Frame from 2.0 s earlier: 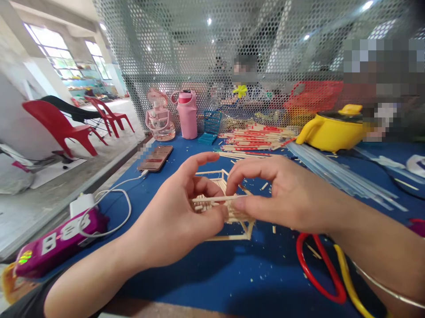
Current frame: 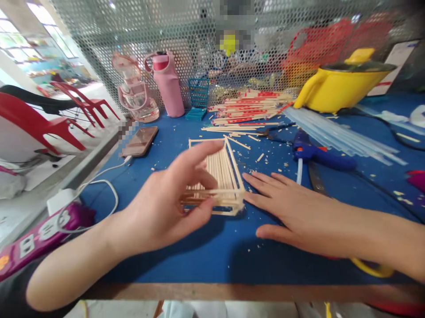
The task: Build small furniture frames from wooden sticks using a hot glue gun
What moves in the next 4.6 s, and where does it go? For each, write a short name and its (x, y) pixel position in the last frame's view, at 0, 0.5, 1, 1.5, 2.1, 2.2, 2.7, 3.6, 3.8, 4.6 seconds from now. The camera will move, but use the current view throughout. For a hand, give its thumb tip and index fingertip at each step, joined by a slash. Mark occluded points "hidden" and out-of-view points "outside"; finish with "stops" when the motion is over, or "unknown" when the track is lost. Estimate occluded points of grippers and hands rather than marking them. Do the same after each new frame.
wooden stick furniture frame: (216, 175) (211, 175) (209, 174) (210, 172) (210, 172) (210, 173) (208, 175) (205, 163) (204, 163) (220, 178)
blue hot glue gun: (315, 153) (315, 153) (315, 153) (315, 153) (315, 153) (315, 153) (315, 153) (352, 115) (419, 100) (355, 200)
left hand: (209, 204)/(219, 143) (206, 206)/(213, 160) (211, 204)/(212, 160) (211, 200)/(211, 157) (211, 200)/(211, 156) (209, 201)/(211, 156) (199, 200)/(207, 161) (199, 176)/(175, 130) (199, 179)/(173, 130) (225, 203)/(229, 155)
right hand: (256, 230)/(238, 193) (253, 205)/(244, 197) (220, 195)/(215, 197) (219, 192)/(212, 193) (268, 202)/(254, 173) (287, 221)/(271, 192) (343, 255)/(319, 229) (341, 131)/(348, 119) (351, 135)/(337, 136) (314, 214)/(308, 198)

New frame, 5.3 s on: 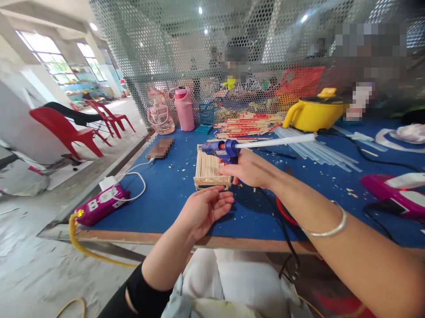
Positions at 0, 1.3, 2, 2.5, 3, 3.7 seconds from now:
wooden stick furniture frame: (211, 168) (211, 168) (215, 163) (216, 139) stops
blue hot glue gun: (224, 151) (249, 139) (266, 191) (289, 118) (275, 141) (271, 142)
left hand: (219, 192)/(225, 187) (174, 232)/(179, 262) (205, 181)/(192, 176) (206, 145)/(189, 149) (206, 151)/(188, 155) (206, 151)/(188, 154)
right hand: (220, 169)/(217, 166) (235, 155)/(234, 157) (267, 196)/(254, 199) (293, 127)/(282, 137) (275, 149)/(273, 161) (273, 152)/(275, 165)

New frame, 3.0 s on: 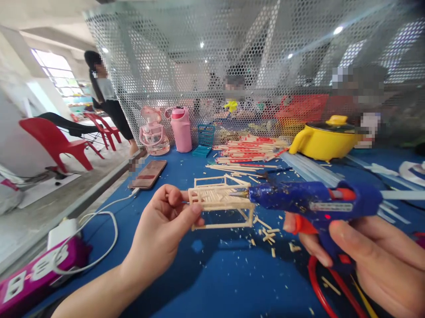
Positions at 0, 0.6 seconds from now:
blue hot glue gun: (322, 208) (311, 205)

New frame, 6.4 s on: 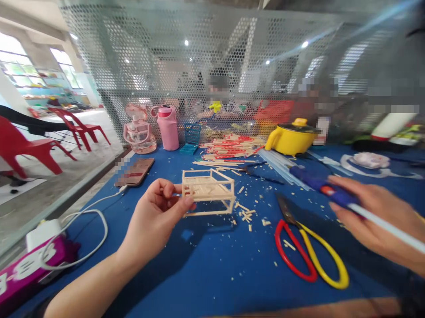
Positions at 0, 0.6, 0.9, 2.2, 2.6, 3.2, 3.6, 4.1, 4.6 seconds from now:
wooden stick furniture frame: (209, 192) (208, 205) (208, 205) (208, 205) (208, 205) (222, 193) (217, 196) stops
blue hot glue gun: (327, 190) (292, 194) stops
left hand: (193, 198)/(168, 200) (176, 227)/(166, 229) (208, 291)/(220, 273) (218, 274)/(260, 293) (209, 263)/(193, 234) (206, 182)/(202, 176) (202, 188)/(198, 181) (201, 189)/(199, 182) (198, 190)/(198, 182)
right hand: (333, 203)/(328, 180) (310, 201)/(286, 178) (267, 295)/(253, 284) (233, 288)/(240, 310) (238, 250)/(238, 255) (252, 189)/(248, 189) (250, 195)/(242, 195) (238, 188)/(235, 191) (238, 187)/(234, 189)

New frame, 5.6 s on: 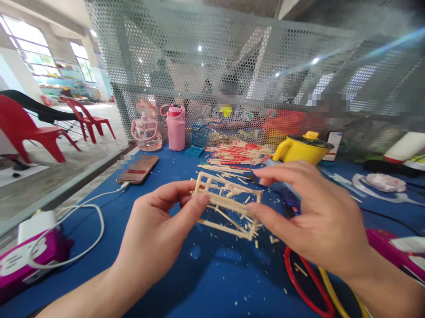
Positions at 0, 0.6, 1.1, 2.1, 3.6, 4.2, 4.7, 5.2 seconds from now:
wooden stick furniture frame: (227, 203) (228, 211) (230, 211) (241, 208) (234, 216) (232, 214) (232, 216) (233, 219)
left hand: (209, 194)/(207, 185) (212, 201)/(207, 191) (212, 200)/(209, 193) (214, 183)/(202, 153) (243, 218)/(223, 179) (238, 211)/(216, 174) (238, 215)/(220, 176) (237, 224)/(226, 179)
right hand: (252, 197)/(251, 178) (239, 204)/(226, 195) (239, 199)/(226, 194) (259, 192)/(255, 202) (242, 213)/(252, 186) (249, 206)/(240, 202) (240, 212)/(238, 216) (239, 213)/(240, 219)

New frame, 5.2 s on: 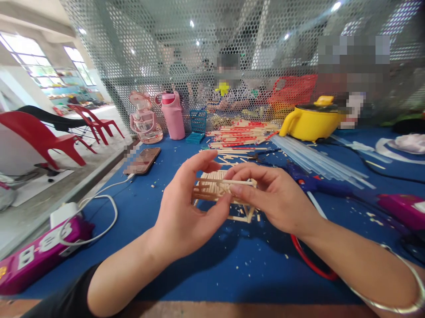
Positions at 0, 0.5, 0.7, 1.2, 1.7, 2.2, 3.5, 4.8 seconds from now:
wooden stick furniture frame: (224, 192) (222, 192) (226, 194) (213, 180) (213, 165) (217, 172) (222, 173) (222, 172)
left hand: (230, 197)/(214, 153) (224, 194)/(214, 150) (229, 202)/(225, 155) (205, 200)/(211, 162) (211, 176)/(197, 162) (223, 207)/(208, 166) (221, 195)/(197, 155) (222, 200)/(200, 159)
right hand: (230, 186)/(232, 192) (233, 191)/(230, 183) (236, 194)/(234, 188) (229, 199)/(219, 189) (229, 179)/(229, 148) (234, 182)/(224, 178) (236, 186)/(226, 176) (236, 186)/(225, 175)

